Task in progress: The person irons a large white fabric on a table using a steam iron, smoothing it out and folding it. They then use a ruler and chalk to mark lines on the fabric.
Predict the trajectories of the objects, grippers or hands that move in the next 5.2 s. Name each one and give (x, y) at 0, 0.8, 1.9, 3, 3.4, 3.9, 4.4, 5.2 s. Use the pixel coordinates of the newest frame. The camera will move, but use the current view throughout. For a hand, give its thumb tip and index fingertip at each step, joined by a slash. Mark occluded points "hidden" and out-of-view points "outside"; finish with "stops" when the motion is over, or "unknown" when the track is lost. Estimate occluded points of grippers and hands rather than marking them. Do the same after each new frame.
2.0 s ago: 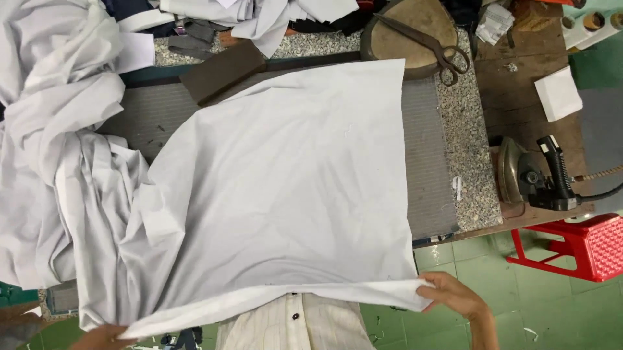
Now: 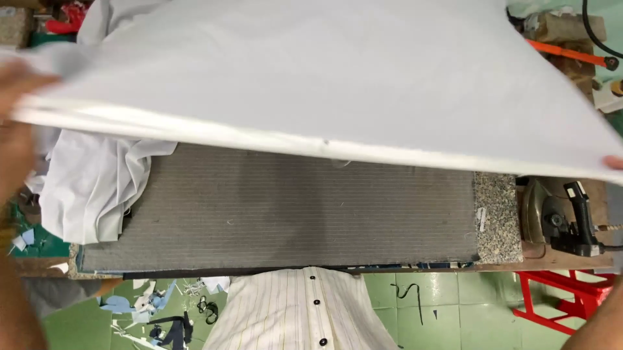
large white fabric: (292, 78) (280, 125) (301, 143) (274, 163) (274, 164) (273, 170) (284, 169) (312, 160)
left hand: (51, 117)/(75, 92) (187, 222)/(200, 204) (271, 172)/(268, 151) (203, 240)/(204, 232) (201, 232)/(204, 229) (191, 230)/(197, 227) (197, 250)/(199, 247) (297, 227)/(288, 201)

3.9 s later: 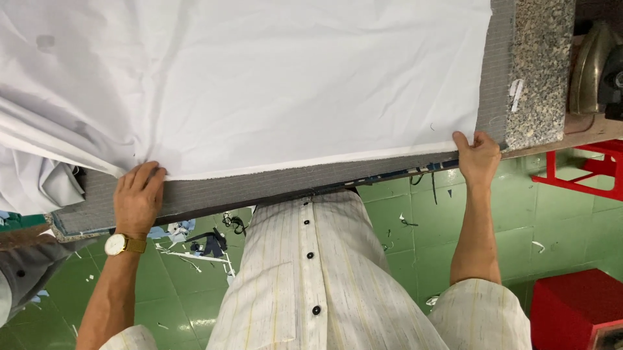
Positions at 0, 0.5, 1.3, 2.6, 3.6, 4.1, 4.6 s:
large white fabric: (234, 83) (247, 78) (266, 60) (223, 49) (229, 34) (275, 32) (249, 79)
left hand: (159, 177)/(163, 173) (178, 193)/(178, 191) (275, 154)/(257, 124) (274, 114)/(264, 84) (284, 129)/(277, 96) (314, 144)/(312, 111) (315, 139)/(304, 108)
right hand: (457, 137)/(464, 143) (467, 134)/(470, 140) (339, 129)/(357, 102) (393, 102)/(427, 75) (392, 101)/(426, 74) (399, 114)/(421, 85) (431, 119)/(451, 90)

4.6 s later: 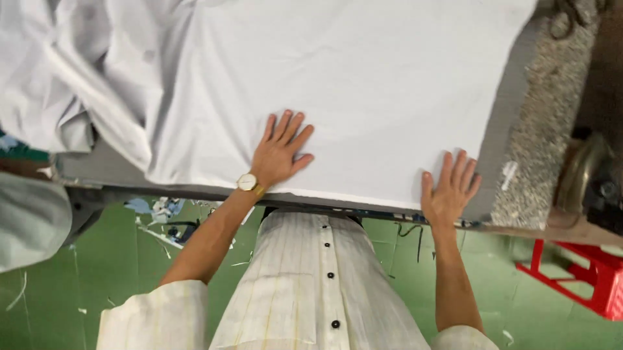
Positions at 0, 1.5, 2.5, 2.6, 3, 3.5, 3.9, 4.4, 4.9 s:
large white fabric: (273, 87) (260, 103) (280, 66) (276, 69) stops
steam iron: (594, 183) (594, 183) (594, 183) (594, 183) (597, 185) (622, 194) (507, 191) (326, 151) (503, 135)
left hand: (315, 157)/(313, 127) (240, 143)/(237, 111) (277, 121)/(270, 85) (277, 122)/(271, 86) (277, 123)/(265, 89) (223, 155)/(200, 133) (225, 140)/(211, 116) (229, 136)/(218, 113) (228, 135)/(218, 113)
right hand: (424, 171)/(448, 150) (382, 146)/(411, 132) (435, 138)/(461, 119) (494, 148)/(525, 136) outside outside (505, 166)/(527, 167) (284, 131)/(302, 119) (505, 82)/(523, 94)

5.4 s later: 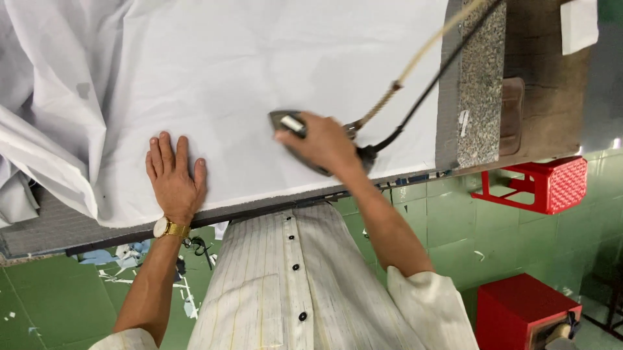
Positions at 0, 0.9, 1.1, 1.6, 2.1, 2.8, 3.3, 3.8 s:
steam iron: (313, 143) (442, 127) (364, 139) (191, 106) (399, 55) (261, 138) (179, 58) (380, 8)
left hand: (201, 158)/(184, 138) (188, 170)/(173, 149) (186, 172)/(169, 151) (176, 171)/(154, 157) (175, 170)/(153, 156) stops
right hand: (274, 138)/(293, 131) (445, 91)/(452, 118) (337, 129)/(352, 123) (129, 92)/(163, 88) (389, 13)/(399, 30) (237, 142)/(256, 126) (154, 59)/(185, 57) outside/(381, 5)

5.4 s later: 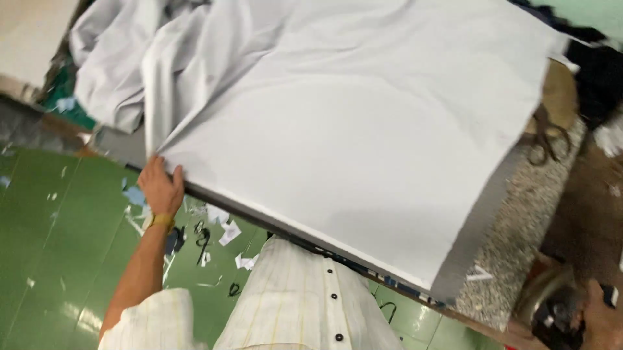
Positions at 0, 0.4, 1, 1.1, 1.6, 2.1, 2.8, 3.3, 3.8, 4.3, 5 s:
large white fabric: (311, 122) (296, 114) (278, 102) (282, 97) (288, 93) (262, 88) (274, 94) (281, 101) (287, 117) (287, 127) (295, 119)
left hand: (180, 167)/(163, 157) (164, 150)/(137, 141) (122, 49)/(127, 84) (127, 26)/(120, 34) (203, 26)/outside outside (196, 165)/(200, 143) (193, 181)/(195, 162) (232, 211)/(236, 185) (248, 197)/(248, 176) (167, 184)/(185, 167)
right hand: (590, 275)/(579, 304) (506, 266)/(506, 271) (424, 244)/(453, 252) (420, 248)/(452, 254) (411, 252)/(443, 259) (412, 252)/(444, 258) (414, 250)/(444, 256) (413, 251)/(419, 257) (429, 252)/(435, 260) (450, 249)/(455, 252) (417, 290)/(424, 296)

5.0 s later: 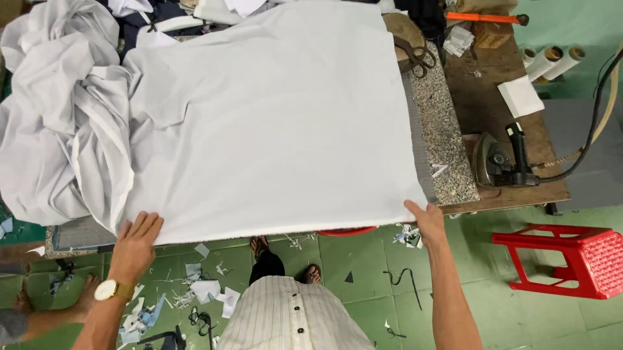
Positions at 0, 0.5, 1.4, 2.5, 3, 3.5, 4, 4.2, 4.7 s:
large white fabric: (243, 131) (239, 155) (229, 141) (246, 138) stops
round brown pressing pad: (403, 37) (403, 37) (403, 37) (399, 24) (413, 28) (404, 6) (396, 3) stops
large dark scissors: (416, 56) (416, 56) (416, 56) (411, 36) (422, 43) (410, 12) stops
left hand: (152, 244)/(163, 219) (135, 279)/(158, 254) (268, 187)/(269, 172) (305, 182)/(298, 171) (305, 180)/(298, 170) (307, 179)/(300, 168) (307, 181)/(300, 169) (304, 179)/(298, 166) (271, 153)/(260, 134)
right hand: (408, 203)/(417, 208) (401, 249)/(404, 248) (412, 142)/(403, 145) (418, 46)/(408, 59) (433, 59)/(421, 66) (431, 31)/(416, 40) (370, 102)/(375, 93) (311, 153)/(313, 135) (421, 147)/(432, 129)

